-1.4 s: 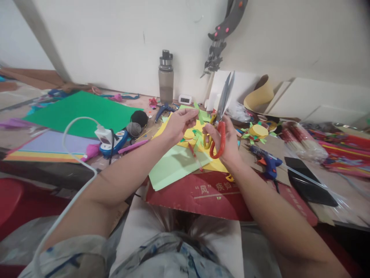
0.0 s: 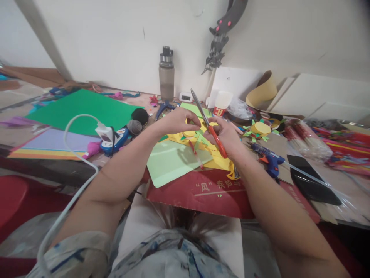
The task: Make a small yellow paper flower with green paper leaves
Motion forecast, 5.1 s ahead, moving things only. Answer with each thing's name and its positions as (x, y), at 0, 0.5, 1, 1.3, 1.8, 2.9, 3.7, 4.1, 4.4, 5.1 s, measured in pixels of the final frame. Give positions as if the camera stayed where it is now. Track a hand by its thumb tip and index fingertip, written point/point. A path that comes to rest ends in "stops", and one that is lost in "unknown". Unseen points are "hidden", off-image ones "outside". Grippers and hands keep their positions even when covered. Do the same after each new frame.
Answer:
red-handled scissors: (209, 126) (209, 127) (211, 123) (210, 124) (225, 113) (224, 116) (218, 121) (215, 135) (214, 135) (211, 144)
yellow paper flower: (188, 134) (188, 134) (188, 134) (188, 134) (188, 134) (188, 134) (188, 134) (188, 134) (188, 134) (188, 125)
small light green paper piece: (202, 129) (203, 130) (203, 133) (203, 135) (206, 121) (207, 129) (194, 114) (190, 104) (186, 104) (179, 97)
left hand: (197, 131)/(200, 128) (197, 132)/(201, 133) (196, 135)/(200, 135) (197, 137)/(199, 136) (204, 128)/(201, 126) (205, 133)/(203, 133) (199, 116)/(193, 116) (194, 112)/(188, 112) (190, 110)/(185, 111) (183, 104)/(178, 105)
right hand: (199, 135)/(206, 124) (199, 136)/(205, 125) (202, 132)/(209, 122) (200, 134)/(207, 122) (210, 118)/(219, 113) (206, 123)/(218, 116) (207, 122)/(211, 122) (213, 138)/(216, 133) (208, 130)/(209, 123) (190, 120)/(195, 122)

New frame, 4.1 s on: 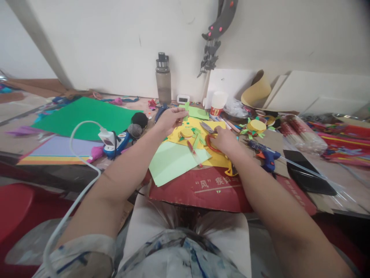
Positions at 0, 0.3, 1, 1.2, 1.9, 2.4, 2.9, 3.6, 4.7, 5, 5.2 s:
red-handled scissors: (212, 134) (210, 135) (213, 143) stops
yellow paper flower: (187, 134) (187, 134) (187, 126) (190, 125) (181, 142) stops
small light green paper piece: (187, 106) (183, 106) (176, 100) (172, 100) hidden hidden hidden hidden hidden hidden hidden
light green paper scrap: hidden hidden hidden hidden (197, 141) (197, 139) (199, 137) (209, 128) (206, 131) stops
left hand: (191, 113)/(185, 113) (187, 112)/(182, 113) (180, 107)/(176, 108) (176, 104)/(172, 106) (180, 119)/(177, 118) (181, 130)/(179, 129) (179, 131)/(177, 130) (176, 119)/(174, 118) unknown
right hand: (211, 137)/(214, 132) (205, 130)/(206, 124) (187, 122)/(193, 123) (194, 118)/(195, 123) (200, 126)/(201, 125) (198, 139)/(202, 135) (197, 141)/(203, 133) (205, 134)/(207, 126) (203, 137)/(202, 129) stops

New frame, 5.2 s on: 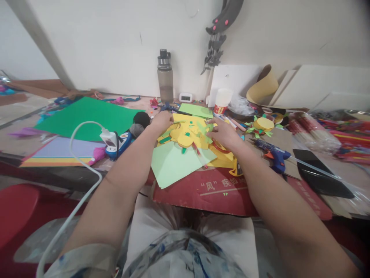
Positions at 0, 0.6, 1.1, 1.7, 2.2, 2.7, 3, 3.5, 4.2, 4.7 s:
long light green paper strip: (180, 122) (180, 103) (202, 103) (214, 114) (214, 112) (211, 109) (215, 112) (215, 116) (215, 121) (204, 108)
light green paper scrap: (210, 127) (212, 123) (216, 114) (217, 111) (216, 110) (211, 108) (215, 109) (215, 111) (226, 106) (221, 129)
left hand: (172, 124)/(173, 123) (176, 111)/(175, 112) (195, 116)/(193, 115) (206, 124)/(204, 123) (208, 127)/(204, 126) (207, 125)/(205, 124) (209, 132)/(206, 128) (207, 129)/(205, 131) (208, 131)/(205, 132) (203, 120)/(198, 120)
right hand: (208, 134)/(207, 125) (210, 132)/(211, 117) (210, 118)/(214, 106) (208, 121)/(214, 100) (208, 119)/(218, 101) (207, 116)/(209, 122) (207, 116)/(213, 123) (211, 112)/(216, 120) (223, 109)/(224, 118) (215, 136)/(213, 139)

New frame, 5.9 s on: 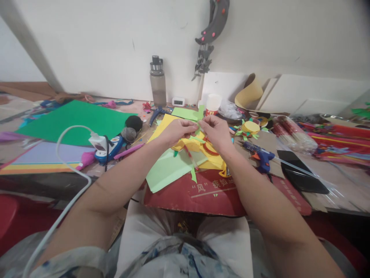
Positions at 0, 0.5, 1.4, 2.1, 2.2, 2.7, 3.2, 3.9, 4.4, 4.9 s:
long light green paper strip: (201, 114) (201, 114) (202, 114) (202, 114) (202, 114) (192, 109) stops
left hand: (201, 128)/(197, 130) (201, 128)/(196, 133) (200, 129)/(196, 133) (200, 129)/(196, 133) (200, 129)/(196, 133) (197, 120)/(190, 123) stops

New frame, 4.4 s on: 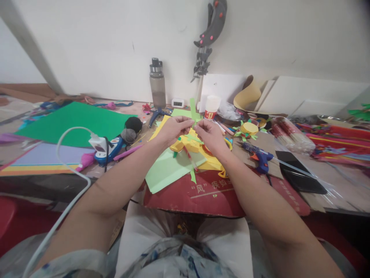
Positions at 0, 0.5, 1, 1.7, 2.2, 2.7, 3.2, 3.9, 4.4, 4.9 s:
red-handled scissors: (208, 148) (208, 148) (208, 148) (208, 148) (207, 140) (215, 120) (202, 125) (195, 130) stops
long light green paper strip: (193, 109) (193, 109) (193, 109) (185, 105) (182, 103) (175, 99) stops
left hand: (197, 122)/(191, 125) (198, 122)/(191, 125) (197, 122)/(191, 126) (190, 115)/(185, 118) (186, 114)/(183, 117) (179, 108)/(176, 111) stops
right hand: (193, 126)/(198, 132) (193, 126)/(198, 132) (193, 127)/(198, 132) (205, 122)/(206, 126) (209, 144)/(211, 137) (221, 130)/(220, 116) (191, 126)/(195, 127) (184, 131)/(191, 136) stops

